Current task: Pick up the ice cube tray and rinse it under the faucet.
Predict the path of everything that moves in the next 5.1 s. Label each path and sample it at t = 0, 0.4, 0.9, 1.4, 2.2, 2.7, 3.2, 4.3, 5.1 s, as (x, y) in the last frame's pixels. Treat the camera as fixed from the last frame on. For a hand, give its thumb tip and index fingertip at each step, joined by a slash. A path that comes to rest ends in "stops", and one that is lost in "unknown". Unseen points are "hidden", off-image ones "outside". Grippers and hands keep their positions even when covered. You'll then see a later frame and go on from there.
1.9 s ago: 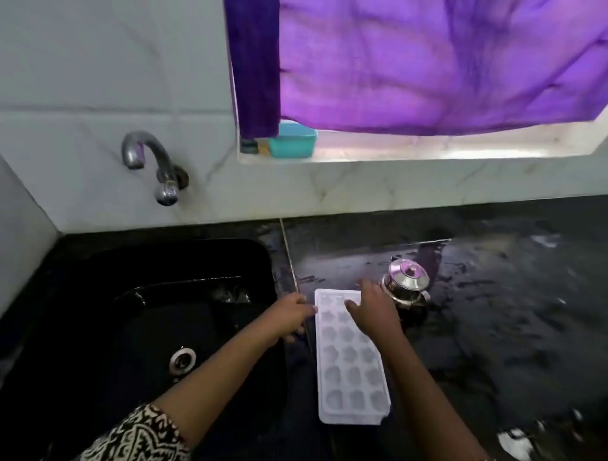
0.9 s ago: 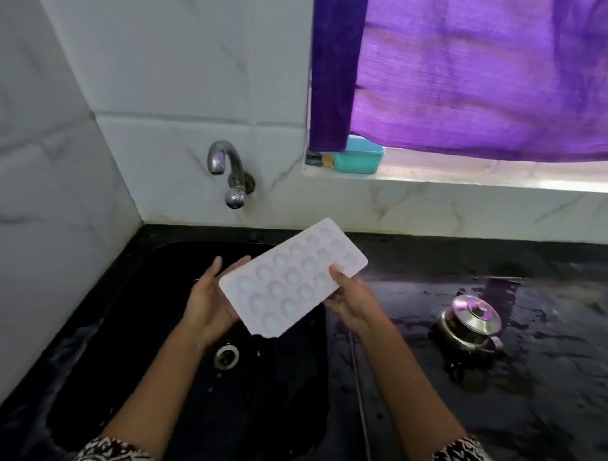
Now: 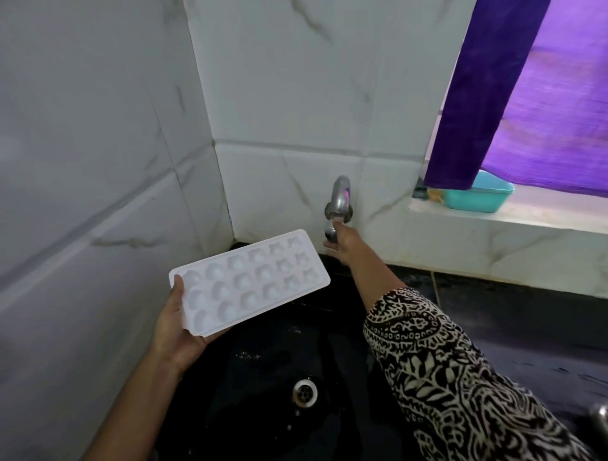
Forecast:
white ice cube tray: (249, 279) (247, 269) (235, 282) (262, 299) (282, 292) (284, 292) (283, 292) (278, 295) (281, 289)
left hand: (181, 273)/(220, 273) (181, 263)/(215, 265) (166, 271)/(204, 272) (195, 288)/(231, 286) (220, 286)/(254, 279) (220, 284)/(253, 277) (218, 282)/(252, 276) (213, 292)/(245, 284) (213, 286)/(245, 277)
right hand: (332, 218)/(330, 228) (329, 218)/(328, 228) (337, 220)/(336, 234) (348, 280)/(341, 272) (315, 270)/(322, 259) (316, 273)/(325, 260) (317, 270)/(325, 260) (326, 273)/(326, 256) (323, 273)/(327, 267)

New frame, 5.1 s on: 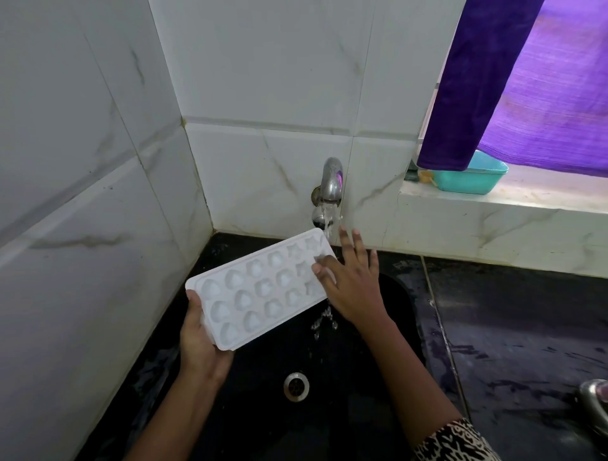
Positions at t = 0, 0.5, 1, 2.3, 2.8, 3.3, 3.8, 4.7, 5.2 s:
white ice cube tray: (268, 285) (267, 281) (267, 279) (256, 272) (259, 270) (262, 270) (265, 269) (266, 278) (271, 279)
left hand: (191, 287)/(227, 274) (192, 286)/(225, 271) (191, 285)/(226, 269) (181, 282)/(216, 265) (184, 283)/(218, 265) (185, 284)/(218, 266) (187, 278)/(223, 263) (198, 291)/(228, 276) (194, 272)/(239, 261)
right hand: (313, 266)/(317, 258) (314, 265)/(317, 255) (313, 264)/(317, 251) (326, 262)/(327, 253) (305, 269)/(314, 255) (309, 268)/(315, 257) (312, 267)/(319, 256) (316, 279)/(319, 263) (328, 273)/(334, 252)

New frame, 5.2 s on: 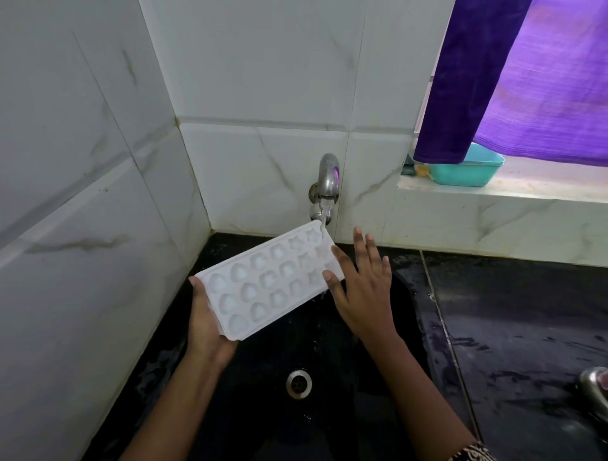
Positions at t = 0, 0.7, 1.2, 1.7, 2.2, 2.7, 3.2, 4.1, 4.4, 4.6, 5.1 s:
white ice cube tray: (271, 278) (297, 283) (295, 282) (298, 277) (297, 281) (296, 283) (284, 281) (291, 272) stops
left hand: (193, 272)/(237, 260) (222, 272)/(268, 265) (220, 275)/(265, 268) (220, 271)/(267, 263) (220, 278)/(265, 270) (220, 276)/(263, 269) (209, 281)/(251, 272) (216, 273)/(260, 263) (215, 274)/(257, 265) (215, 275)/(256, 265) (219, 277)/(260, 267)
right hand: (327, 269)/(333, 249) (312, 262)/(320, 250) (309, 264)/(316, 247) (309, 260)/(318, 245) (308, 261)/(316, 246) (317, 257)/(320, 248) (325, 271)/(328, 254) (307, 270)/(316, 256) (304, 270)/(314, 253) (308, 267)/(315, 253) (316, 262)/(320, 255)

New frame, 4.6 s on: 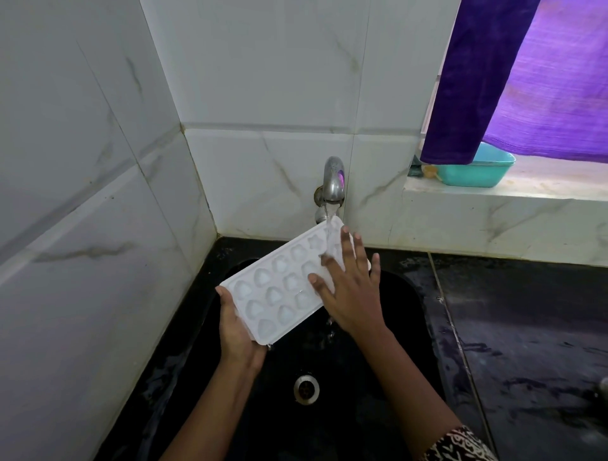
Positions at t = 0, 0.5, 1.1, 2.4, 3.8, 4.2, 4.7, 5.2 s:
white ice cube tray: (296, 278) (298, 281) (293, 283) (281, 276) (287, 273) (287, 273) (286, 273) (283, 276)
left hand: (220, 281)/(262, 271) (224, 283)/(266, 273) (219, 289)/(259, 279) (207, 283)/(245, 270) (211, 281)/(250, 267) (210, 281)/(249, 267) stops
right hand: (314, 272)/(321, 257) (322, 267)/(326, 260) (309, 273)/(316, 260) (326, 290)/(329, 275) (316, 278)/(321, 269) (316, 272)/(320, 264) (320, 277)/(324, 267) (321, 280)/(323, 273)

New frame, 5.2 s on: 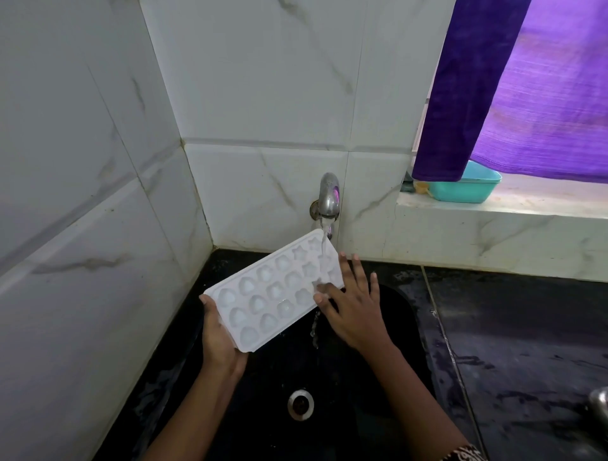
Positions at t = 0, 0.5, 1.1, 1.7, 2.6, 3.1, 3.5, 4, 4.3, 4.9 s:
white ice cube tray: (278, 288) (283, 288) (321, 295) (315, 301) (315, 292) (315, 292) (313, 299) (313, 297) (312, 291) (308, 284)
left hand: (202, 292)/(243, 279) (209, 296)/(249, 284) (247, 287)/(290, 284) (242, 290)/(283, 286) (245, 285)/(285, 283) (241, 284)/(283, 280) (240, 288)/(281, 285) (240, 287)/(282, 283) (240, 286)/(277, 280) (238, 281)/(277, 275)
right hand: (317, 293)/(318, 286) (308, 296)/(320, 286) (320, 291)/(326, 276) (315, 282)/(321, 278) (302, 283)/(314, 273) (304, 285)/(315, 268) (312, 279)/(318, 274) (307, 290)/(313, 273) (331, 283)/(337, 269) (310, 284)/(321, 281)

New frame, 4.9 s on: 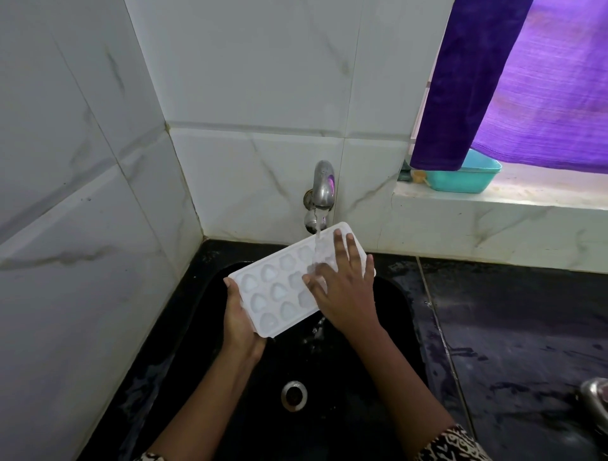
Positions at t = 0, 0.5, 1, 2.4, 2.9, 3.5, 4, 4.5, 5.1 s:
white ice cube tray: (301, 278) (298, 275) (299, 282) (297, 277) (294, 275) (294, 281) (287, 281) (293, 291) (290, 290)
left hand: (228, 275)/(269, 268) (223, 271)/(265, 265) (226, 278)/(266, 271) (222, 276)/(263, 267) (219, 278)/(258, 266) (218, 283)/(260, 272) (213, 282)/(253, 271) (223, 288)/(262, 281) (221, 287)/(260, 280)
right hand: (304, 278)/(314, 274) (306, 276)/(313, 270) (309, 286)/(315, 276) (301, 289)/(308, 267) (315, 297)/(321, 288) (312, 295)/(317, 293) (307, 302)/(312, 293) (304, 316)/(311, 300) (307, 311)/(312, 299)

